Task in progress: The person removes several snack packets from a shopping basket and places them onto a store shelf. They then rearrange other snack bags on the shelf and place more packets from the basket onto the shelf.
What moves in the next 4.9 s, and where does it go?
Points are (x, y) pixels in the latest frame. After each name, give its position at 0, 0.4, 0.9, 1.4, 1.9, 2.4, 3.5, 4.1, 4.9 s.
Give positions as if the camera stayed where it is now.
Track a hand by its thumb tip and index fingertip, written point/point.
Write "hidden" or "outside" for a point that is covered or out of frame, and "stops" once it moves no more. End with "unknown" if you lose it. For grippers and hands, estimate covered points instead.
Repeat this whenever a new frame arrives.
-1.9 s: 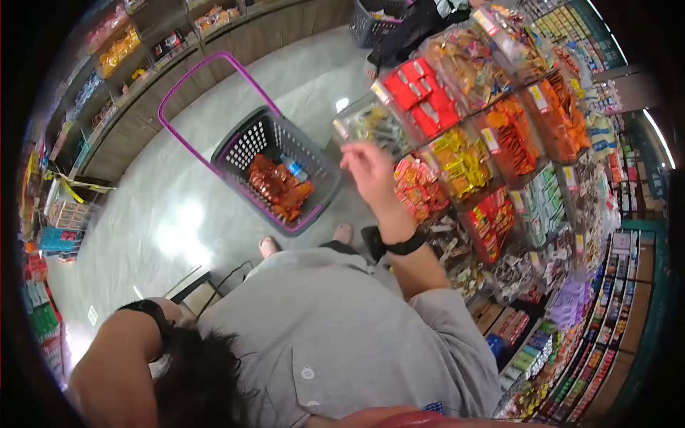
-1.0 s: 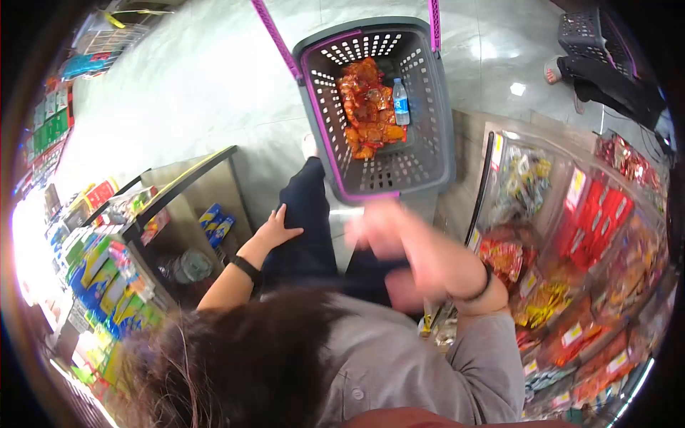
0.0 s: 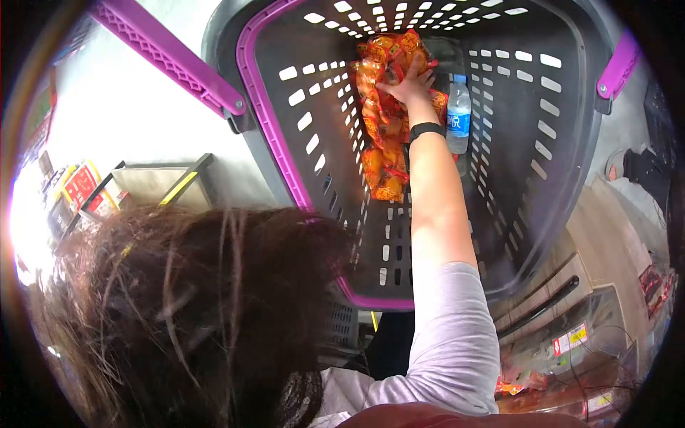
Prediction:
bunch of red-orange snack packets: (383, 126) (383, 126) (383, 117) (387, 123) (385, 165) (390, 174) (365, 132) (356, 128) hidden
left hand: (307, 327)/(296, 283) (325, 294)/(320, 248) (320, 264)/(322, 216) (321, 281)/(320, 237) (352, 240)/(350, 222) (400, 195)/(397, 150) (362, 140)/(357, 122) (352, 134)/(347, 112) unknown
right hand: (379, 85)/(420, 57) (389, 109)/(404, 81) (390, 129)/(391, 105) (393, 136)/(403, 118) (420, 196)/(423, 164) (412, 150)/(423, 144) (417, 127)/(435, 121) (416, 125)/(422, 119) unknown

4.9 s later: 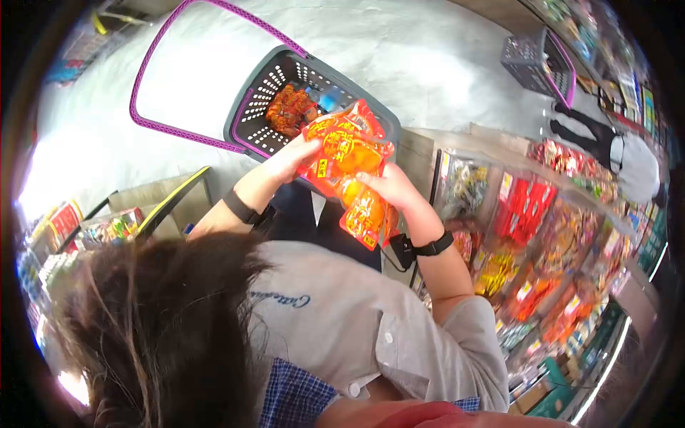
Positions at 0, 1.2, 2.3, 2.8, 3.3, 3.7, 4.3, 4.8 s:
bunch of red-orange snack packets: (345, 155) (388, 197) (466, 184) (479, 255) (512, 321) (523, 324) (538, 309) (557, 275)
red potato slice packet: hidden hidden hidden hidden hidden hidden (519, 310) (530, 292)
left hand: (320, 140)/(332, 122) (399, 188)/(413, 166) (459, 203)/(459, 175) (478, 261)/(481, 245) (509, 308)/(505, 300) (520, 323)/(522, 316) (533, 314)/(536, 306) (556, 279)/(559, 266)
right hand: (359, 178)/(352, 165) (438, 182)/(438, 171) (553, 210)/(535, 206) (561, 264)/(551, 263) (533, 341)/(528, 335) (514, 333)/(524, 332) (526, 321)/(528, 313) (535, 299)/(535, 300)

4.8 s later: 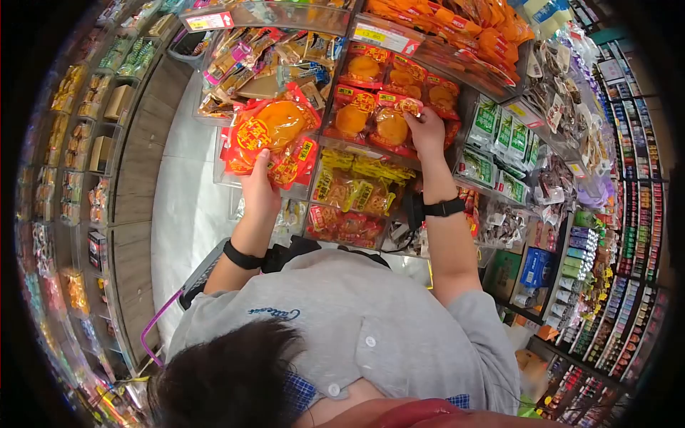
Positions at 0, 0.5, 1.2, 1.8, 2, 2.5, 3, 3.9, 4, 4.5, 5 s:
bunch of red-orange snack packets: (272, 137) (294, 135) (334, 151) (316, 149) (325, 145) (317, 143) (292, 124) (264, 119) (262, 122) (296, 123) (314, 166)
red potato slice packet: hidden hidden (414, 141) (432, 136) stops
red potato slice packet: hidden hidden hidden hidden hidden (337, 162) (337, 148) (385, 100) (389, 96) (406, 80) (406, 80)
red potato slice packet: hidden hidden hidden hidden hidden hidden hidden (250, 114) (250, 117) (296, 110) (346, 126)
left hand: (266, 150)/(255, 139) (282, 148)/(280, 136) (323, 150)/(335, 146) (300, 150)/(310, 142) (313, 149)/(318, 137) (312, 150)/(318, 142) (300, 143)/(300, 135) (254, 132)/(258, 118) (255, 133)/(258, 119) (295, 133)/(298, 114) (313, 160)/(318, 144)
right hand: (406, 112)/(415, 108) (412, 124)/(426, 119) (435, 159)/(440, 159) (435, 154)/(449, 145) (430, 155)/(447, 145) (353, 168)/(360, 147) (355, 136)/(353, 127) (389, 48)/(397, 46) (387, 51)/(397, 47) (330, 108)/(347, 93) (379, 129)/(382, 131)

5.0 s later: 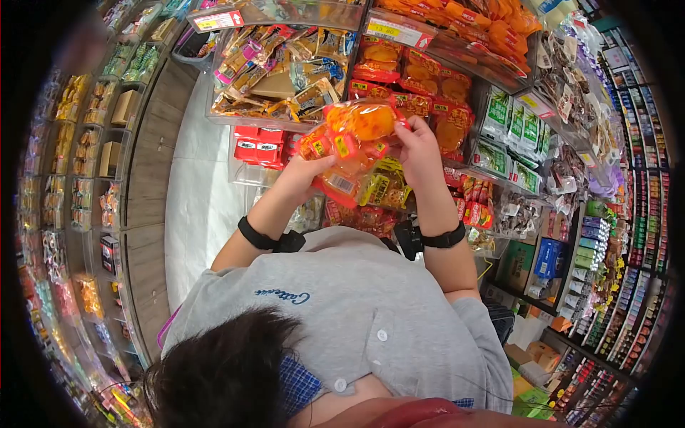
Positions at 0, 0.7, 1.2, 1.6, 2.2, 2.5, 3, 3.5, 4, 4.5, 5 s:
bunch of red-orange snack packets: (334, 160) (305, 143) (310, 142) (309, 147) (320, 133) (326, 139) (283, 142) (283, 140) (300, 135) (306, 144) (327, 149)
red potato slice packet: (364, 121) (403, 66) (406, 66) (391, 60) (416, 73) (416, 73) hidden hidden hidden hidden hidden
red potato slice packet: hidden (313, 152) (317, 151) (317, 155) (333, 142) (349, 159) (403, 121) (375, 68) (379, 60) stops
red potato slice packet: hidden hidden hidden hidden hidden hidden hidden (301, 128) (317, 126) (341, 133) (422, 109)
left hand: (333, 155)/(336, 139) (296, 152)/(299, 138) (299, 153)/(300, 135) (297, 158)/(298, 139) (316, 141)/(317, 123) (325, 146)/(326, 132) (270, 150)/(274, 141) (269, 149)/(274, 139) (284, 142)/(288, 132) (306, 145)/(308, 129) (314, 150)/(330, 146)
right hand: (398, 123)/(400, 125) (397, 70)/(398, 75) (393, 81)/(402, 63) (383, 69)/(377, 58) (370, 124)/(372, 116) (367, 149)/(369, 142) (418, 105)/(423, 104) (360, 76)/(372, 65) (358, 124)/(359, 102) (367, 138)/(370, 121) (430, 135)/(431, 128)

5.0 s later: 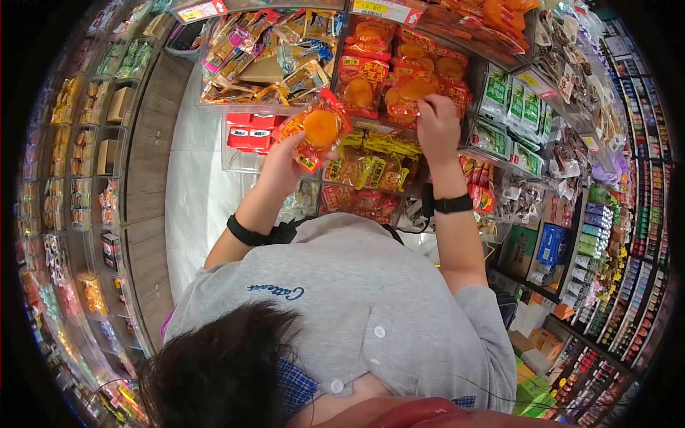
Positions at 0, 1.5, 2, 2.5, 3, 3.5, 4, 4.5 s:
red potato slice packet: (415, 88) (404, 97) (404, 97) (404, 97) (404, 97) (404, 97) (404, 97) hidden
red potato slice packet: hidden (476, 130) (444, 107) (445, 101) (452, 84) (444, 55) (458, 66) hidden
left hand: (302, 132)/(319, 127) (381, 131)/(394, 117) (385, 136)/(402, 121) (388, 136)/(406, 119) (379, 135)/(393, 112) (331, 148)/(342, 125) (297, 258)/(296, 259) (263, 312)/(265, 311)
right hand: (424, 114)/(425, 106) (471, 149)/(478, 146) (448, 129)/(460, 131) (434, 120)/(447, 107) (466, 96)/(469, 93) (427, 55)/(427, 52) (350, 193)/(350, 189) (261, 272)/(258, 270)

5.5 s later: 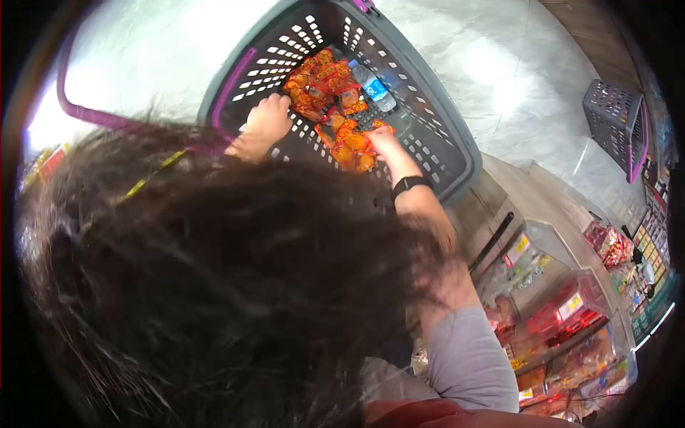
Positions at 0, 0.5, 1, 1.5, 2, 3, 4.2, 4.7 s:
bunch of red-orange snack packets: (321, 86) (321, 86) (343, 89) (354, 105) (359, 125) outside outside (547, 414)
left hand: (287, 116)/(285, 103) (336, 84)/(323, 57) (352, 88)/(352, 59) (365, 98)/(359, 77) (356, 134)/(359, 128) outside outside (554, 423)/(550, 412)
right hand: (364, 134)/(371, 132) (375, 130)/(371, 131) (382, 133)/(383, 134) (360, 114)/(383, 112) (369, 136)/(380, 122) outside outside outside/(540, 423)

